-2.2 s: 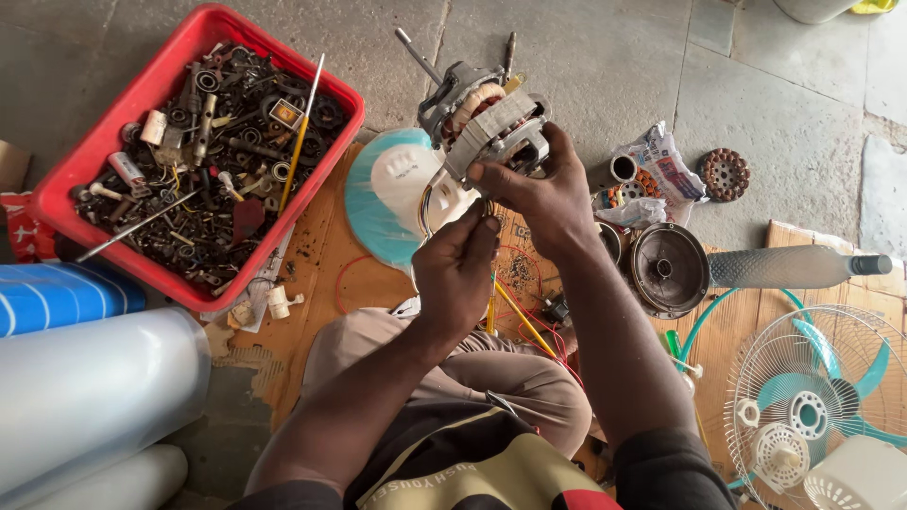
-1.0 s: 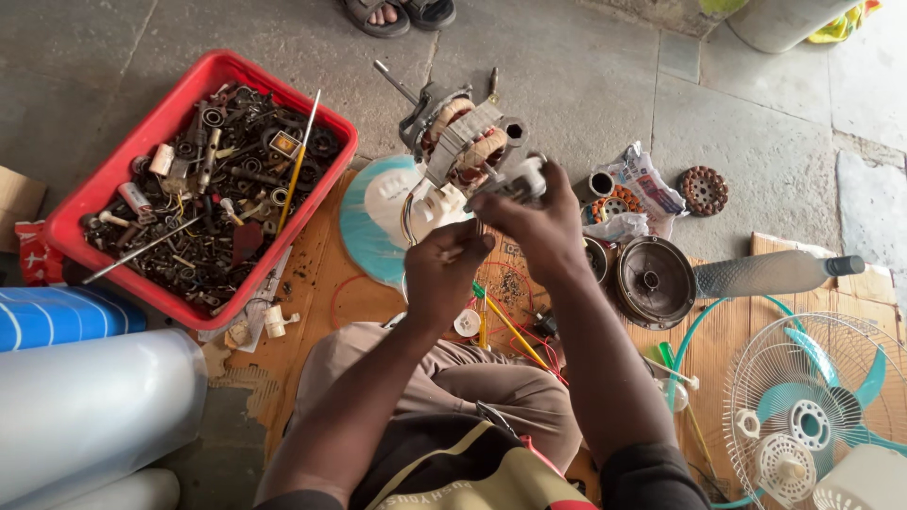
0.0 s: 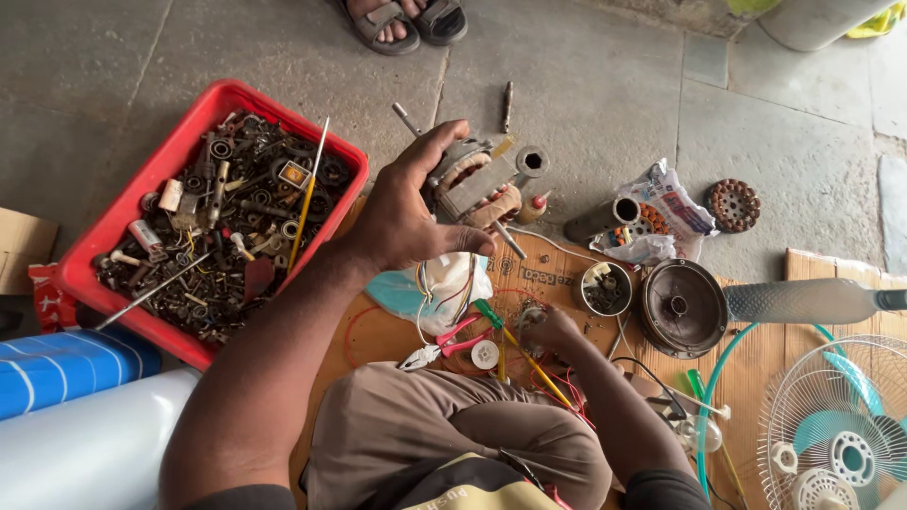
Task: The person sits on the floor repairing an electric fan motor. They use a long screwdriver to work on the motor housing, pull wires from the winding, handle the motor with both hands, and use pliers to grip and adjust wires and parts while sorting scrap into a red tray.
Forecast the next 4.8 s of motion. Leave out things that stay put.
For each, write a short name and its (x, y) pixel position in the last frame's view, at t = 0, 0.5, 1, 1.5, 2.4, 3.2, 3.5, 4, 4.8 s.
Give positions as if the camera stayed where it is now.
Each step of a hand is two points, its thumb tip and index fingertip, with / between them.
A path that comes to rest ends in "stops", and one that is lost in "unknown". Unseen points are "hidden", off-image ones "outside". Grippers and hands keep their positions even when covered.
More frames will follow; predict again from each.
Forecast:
electric fan motor with shaft and wires: (473, 188) (479, 178) (484, 180) (482, 170) (477, 174) (473, 175) (474, 177) (460, 179) (448, 175)
left hand: (492, 254)/(464, 124) (500, 234)/(466, 126) (507, 238)/(463, 120) (516, 208)/(468, 122) (507, 160)/(483, 145) (507, 158)/(484, 142) (514, 148)/(489, 130) (506, 159)/(478, 145) (490, 159)/(467, 146)
right hand: (507, 332)/(533, 303) (475, 259)/(525, 167) (484, 235)/(529, 163) (481, 231)/(528, 164) (560, 179)/(496, 158) (537, 176)/(502, 164) (536, 170)/(503, 159) (585, 196)/(526, 190) (534, 211)/(496, 221)

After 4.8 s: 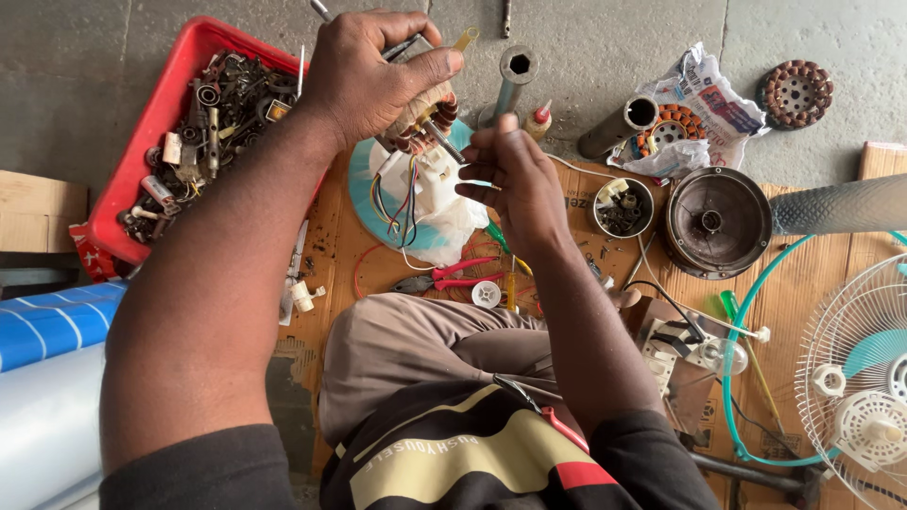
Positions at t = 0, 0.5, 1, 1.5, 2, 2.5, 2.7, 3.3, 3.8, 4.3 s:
electric fan motor with shaft and wires: (411, 92) (439, 89) (440, 99) (447, 105) (444, 110) (443, 118) (448, 113) (472, 64) (452, 73) (454, 79)
left hand: (453, 67)/(431, 56) (445, 8)/(458, 47) outside/(463, 75) outside/(483, 70) outside/(464, 25) outside/(491, 44) outside/(482, 60) (465, 128)/outside (440, 142)/(411, 61) (451, 144)/(410, 28)
right hand: (514, 125)/(478, 141) (401, 134)/(466, 33) (447, 94)/(461, 96) (470, 79)/(463, 100) (475, 59)/(449, 91) (481, 58)/(451, 87) (486, 61)/(454, 85) (541, 5)/(473, 38) (501, 20)/(451, 18) (491, 48)/(459, 30)

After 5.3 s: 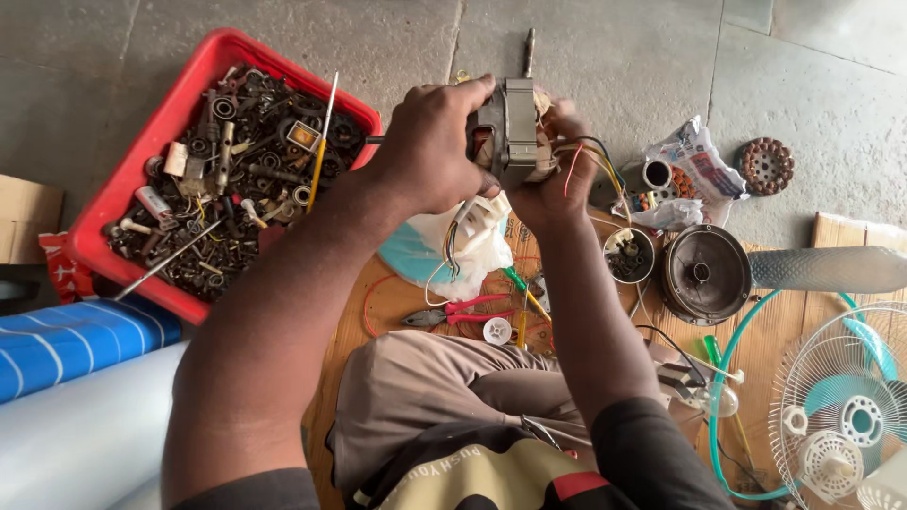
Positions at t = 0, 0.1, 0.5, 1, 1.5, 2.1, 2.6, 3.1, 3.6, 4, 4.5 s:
electric fan motor with shaft and wires: (513, 133) (511, 131) (497, 144) (484, 158) (483, 133) (485, 123) (489, 118) (484, 126) (509, 134) (512, 133) (511, 121)
left hand: (495, 188)/(487, 76) (487, 188)/(481, 81) (526, 157)/(491, 83) (505, 170)/(509, 120) (516, 130)/(498, 97) (512, 109)/(482, 84) (512, 105)/(483, 82) (382, 91)/(368, 96) (384, 112)/(389, 142) (397, 113)/(387, 144) (502, 176)/(475, 61)
right hand: (591, 114)/(541, 91) (614, 116)/(552, 102) (607, 191)/(540, 175) (525, 175)/(513, 124) (572, 153)/(542, 143) (520, 174)/(510, 217) (514, 179)/(523, 196) (568, 119)/(550, 168) (574, 138)/(570, 158) (582, 139)/(571, 162) (597, 140)/(560, 120)

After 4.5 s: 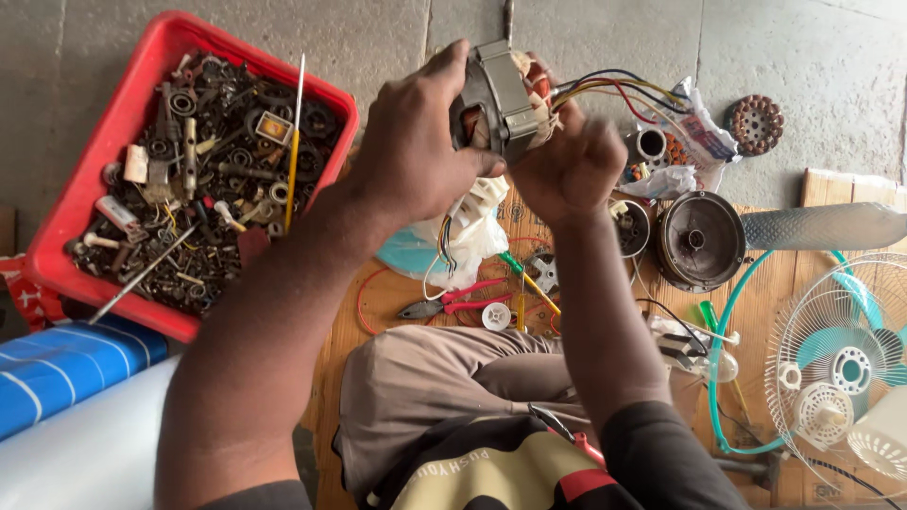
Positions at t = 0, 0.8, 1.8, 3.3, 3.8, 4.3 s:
electric fan motor with shaft and wires: (500, 102) (492, 114) (498, 118) (483, 113) stops
left hand: (495, 163)/(457, 37) (504, 181)/(453, 58) (504, 184)/(462, 59) (495, 185)/(453, 52) (480, 197)/(448, 51) (530, 73)/(468, 48)
right hand: (595, 118)/(554, 97) (526, 104)/(498, 55) (536, 106)/(507, 61) (524, 103)/(497, 57) (516, 109)/(508, 59) (485, 187)/(504, 86)

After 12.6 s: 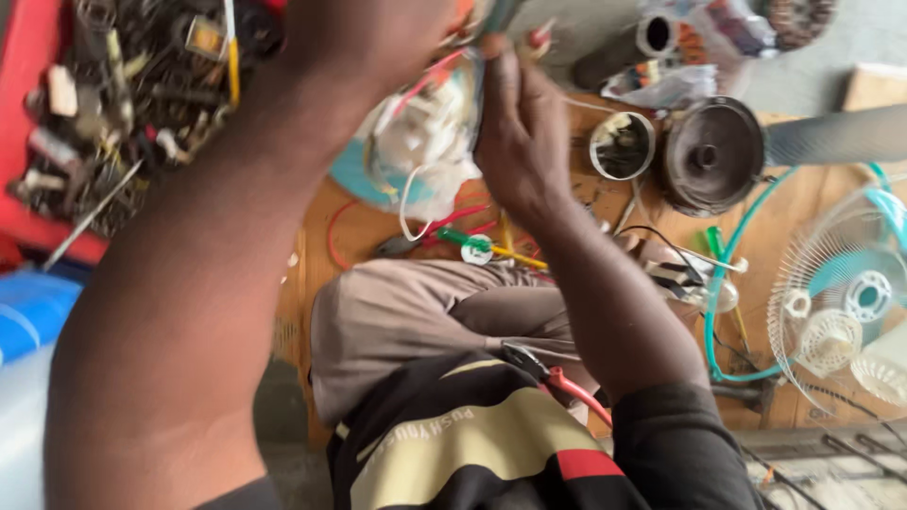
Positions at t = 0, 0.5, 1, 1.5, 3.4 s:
electric fan motor with shaft and wires: (432, 21) (388, 9) (386, 4) (384, 2) hidden
grey metal motor end cover: hidden (570, 202) (570, 202) (570, 202) (552, 173)
right hand: (500, 46)/(476, 97) (427, 76)/(429, 64) (440, 53)/(427, 91) (448, 41)/(442, 66) (523, 192)/(577, 131)

